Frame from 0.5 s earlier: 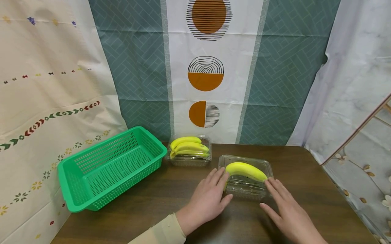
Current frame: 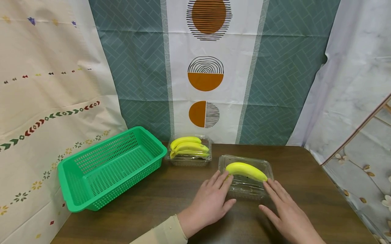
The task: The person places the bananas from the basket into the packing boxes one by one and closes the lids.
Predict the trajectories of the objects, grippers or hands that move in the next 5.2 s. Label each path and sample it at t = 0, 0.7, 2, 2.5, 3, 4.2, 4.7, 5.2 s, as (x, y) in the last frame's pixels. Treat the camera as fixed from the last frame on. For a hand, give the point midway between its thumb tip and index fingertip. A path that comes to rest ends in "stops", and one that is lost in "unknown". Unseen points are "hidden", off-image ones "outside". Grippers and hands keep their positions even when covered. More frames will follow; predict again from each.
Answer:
clear plastic box with one banana: (246, 176) (245, 175) (244, 169) (243, 166) (241, 162) (238, 155) (236, 153) (235, 152)
right hand: (259, 195) (259, 195) (257, 186) (256, 180) (255, 176) (251, 166) (249, 163) (248, 162)

